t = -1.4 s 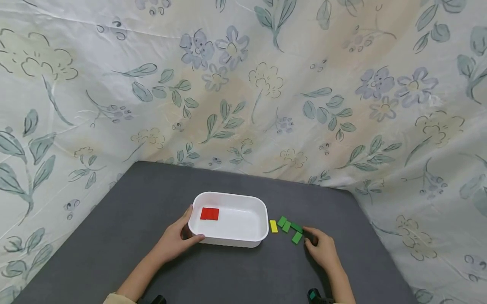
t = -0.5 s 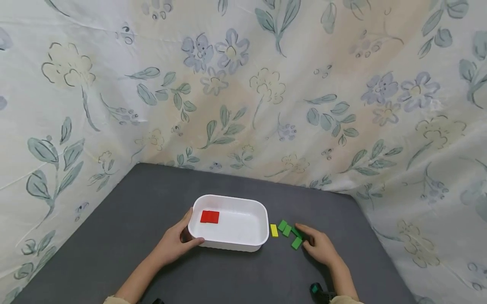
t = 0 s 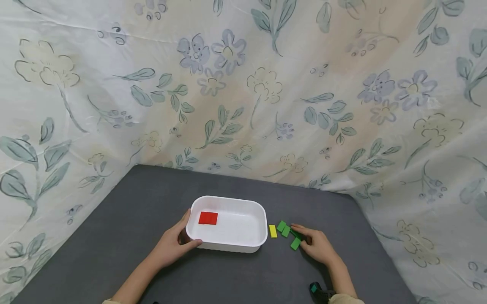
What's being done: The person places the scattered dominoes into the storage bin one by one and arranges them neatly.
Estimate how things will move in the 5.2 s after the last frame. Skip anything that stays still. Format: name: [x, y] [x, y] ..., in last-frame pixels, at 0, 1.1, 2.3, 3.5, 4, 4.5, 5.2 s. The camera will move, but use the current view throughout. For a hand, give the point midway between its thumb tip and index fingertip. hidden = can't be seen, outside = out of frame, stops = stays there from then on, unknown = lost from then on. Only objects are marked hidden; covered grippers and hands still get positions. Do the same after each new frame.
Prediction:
green domino: [295, 233] [303, 235] [298, 224] [245, 204] [225, 206] [219, 214] [215, 211]
left hand: [198, 226] [198, 228] [195, 221] [192, 221] [192, 221] [193, 221] [192, 214]
right hand: [299, 236] [307, 237] [302, 226] [249, 208] [229, 209] [222, 215] [217, 212]

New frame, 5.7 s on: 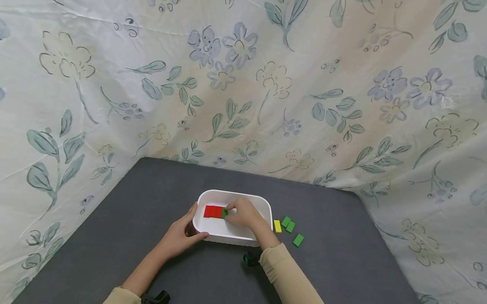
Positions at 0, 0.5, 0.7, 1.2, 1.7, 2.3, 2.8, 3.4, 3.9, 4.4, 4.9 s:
right hand: [226, 215] [226, 216] [225, 216] [225, 216] [229, 212] [262, 216] [295, 225] [305, 236] [301, 241] stops

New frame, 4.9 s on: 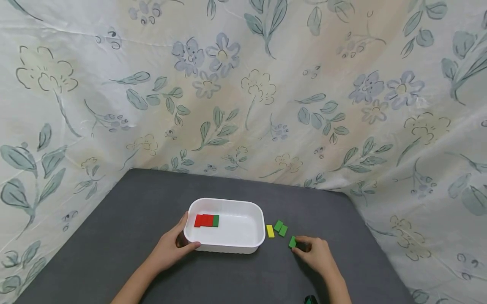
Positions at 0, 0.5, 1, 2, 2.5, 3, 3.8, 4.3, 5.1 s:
green domino: [292, 242] [294, 234] [293, 231] [265, 212] [246, 213] [235, 212] [222, 211] [221, 216] [220, 219]
right hand: [295, 246] [296, 237] [295, 234] [267, 215] [249, 216] [238, 215] [224, 213] [223, 217] [224, 221]

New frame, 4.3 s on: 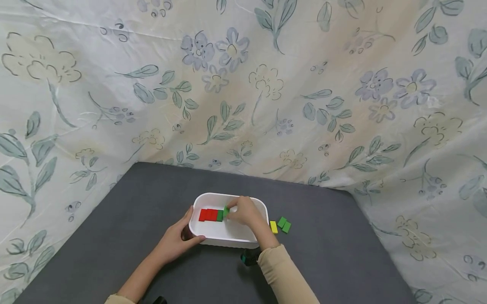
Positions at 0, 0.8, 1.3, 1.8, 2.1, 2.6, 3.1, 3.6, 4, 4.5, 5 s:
right hand: [228, 214] [229, 217] [227, 218] [226, 215] [235, 209] [274, 212] [284, 224] [296, 229] [293, 232] [291, 231] [289, 231]

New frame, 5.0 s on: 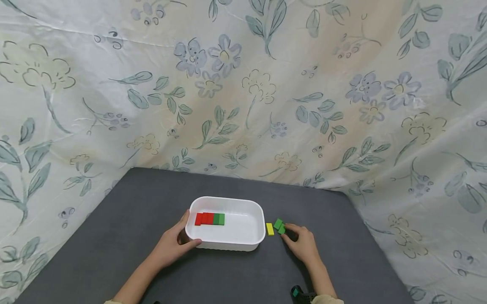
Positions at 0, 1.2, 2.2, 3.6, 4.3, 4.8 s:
green domino: [282, 230] [285, 225] [256, 213] [231, 220] [226, 218] [225, 219]
right hand: [285, 232] [288, 227] [259, 216] [233, 221] [228, 220] [227, 221]

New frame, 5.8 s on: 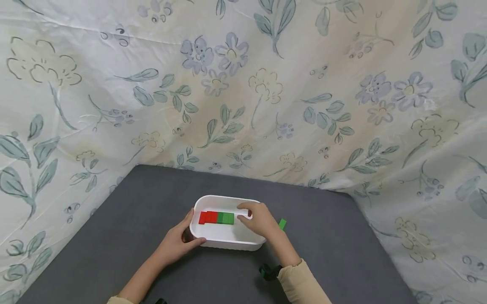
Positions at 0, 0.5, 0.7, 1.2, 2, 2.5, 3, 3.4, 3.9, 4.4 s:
right hand: [239, 214] [264, 215] [273, 217] [288, 220] [290, 226] [288, 227] [287, 227] [288, 227] [293, 226] [288, 222]

